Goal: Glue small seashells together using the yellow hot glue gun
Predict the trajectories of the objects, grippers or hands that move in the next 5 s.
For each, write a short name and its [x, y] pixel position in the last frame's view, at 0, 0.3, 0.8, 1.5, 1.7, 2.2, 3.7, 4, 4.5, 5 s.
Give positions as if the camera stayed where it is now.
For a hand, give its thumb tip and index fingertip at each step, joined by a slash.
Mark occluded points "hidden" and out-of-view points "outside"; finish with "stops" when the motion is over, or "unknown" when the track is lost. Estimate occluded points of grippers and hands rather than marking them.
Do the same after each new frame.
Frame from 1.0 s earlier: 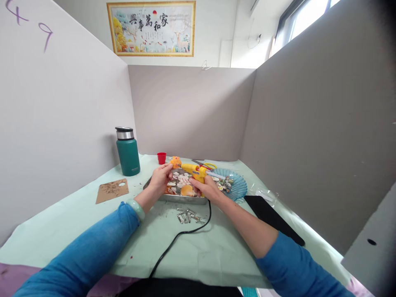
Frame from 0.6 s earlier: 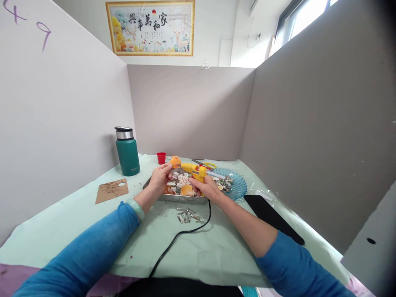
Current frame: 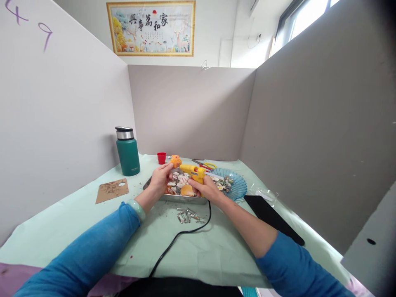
yellow hot glue gun: [196, 172] [196, 171] [196, 171] [196, 171] [196, 171] [195, 171] [201, 167] [212, 164] stops
orange seashell with red spots: [176, 161] [176, 161] [176, 161] [177, 161] [177, 162] [177, 161] [178, 161] [189, 169] [189, 176] [190, 173]
left hand: [175, 164]/[175, 166] [175, 164]/[176, 166] [176, 165]/[176, 167] [176, 165]/[176, 166] [176, 165]/[177, 166] [176, 165]/[176, 166] [176, 164]/[177, 165] [184, 171]/[186, 170] [186, 174]/[188, 173] [187, 173]/[188, 171]
right hand: [188, 180]/[192, 186] [187, 180]/[192, 186] [188, 179]/[192, 185] [189, 179]/[193, 187] [189, 179]/[192, 185] [188, 180]/[191, 184] [192, 174]/[194, 177] [201, 169]/[202, 168] [197, 173]/[198, 169] [199, 171]/[201, 169]

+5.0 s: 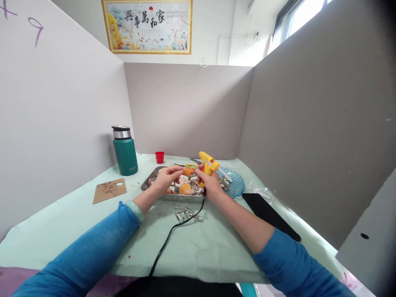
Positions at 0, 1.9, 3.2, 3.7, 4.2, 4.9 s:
left hand: [185, 172]/[186, 170] [179, 171]/[179, 176] [185, 176]/[186, 175] [186, 177]/[185, 178] [190, 174]/[189, 176] [178, 181]/[180, 181]

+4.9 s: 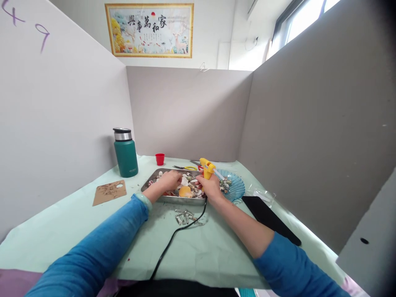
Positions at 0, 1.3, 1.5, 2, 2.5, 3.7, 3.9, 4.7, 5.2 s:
left hand: [179, 183]/[181, 183] [190, 180]/[190, 175] [192, 179]/[191, 177] [189, 192]/[195, 195] [173, 177]/[180, 178] [191, 183]/[189, 183] [193, 181]/[190, 183] [192, 182]/[190, 184] [187, 188]/[189, 185]

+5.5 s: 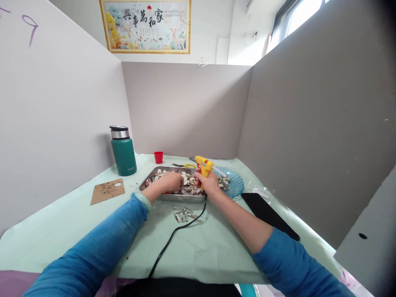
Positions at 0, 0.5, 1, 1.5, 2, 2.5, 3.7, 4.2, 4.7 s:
left hand: [180, 187]/[183, 187] [182, 186]/[183, 187] [181, 184]/[184, 183] [184, 182]/[184, 182] [191, 180]/[188, 180] [185, 182]/[186, 182] [183, 185]/[183, 184] [188, 179]/[185, 179] [191, 182]/[188, 182]

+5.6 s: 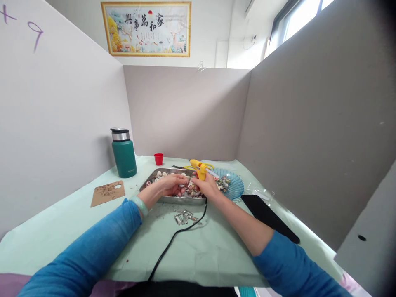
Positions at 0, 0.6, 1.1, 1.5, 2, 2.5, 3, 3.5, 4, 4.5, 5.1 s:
tiny white seashell: [189, 180] [186, 178] [189, 177] [189, 176] [185, 173] [178, 166] stops
left hand: [190, 181]/[188, 182] [190, 182]/[188, 183] [190, 177]/[189, 181] [191, 180]/[190, 178] [187, 175]/[184, 175] [180, 167]/[177, 167] stops
right hand: [192, 179]/[193, 174] [191, 179]/[193, 174] [193, 177]/[196, 172] [193, 177]/[196, 172] [195, 171]/[196, 171] [191, 175]/[190, 182] [190, 177]/[190, 186] stops

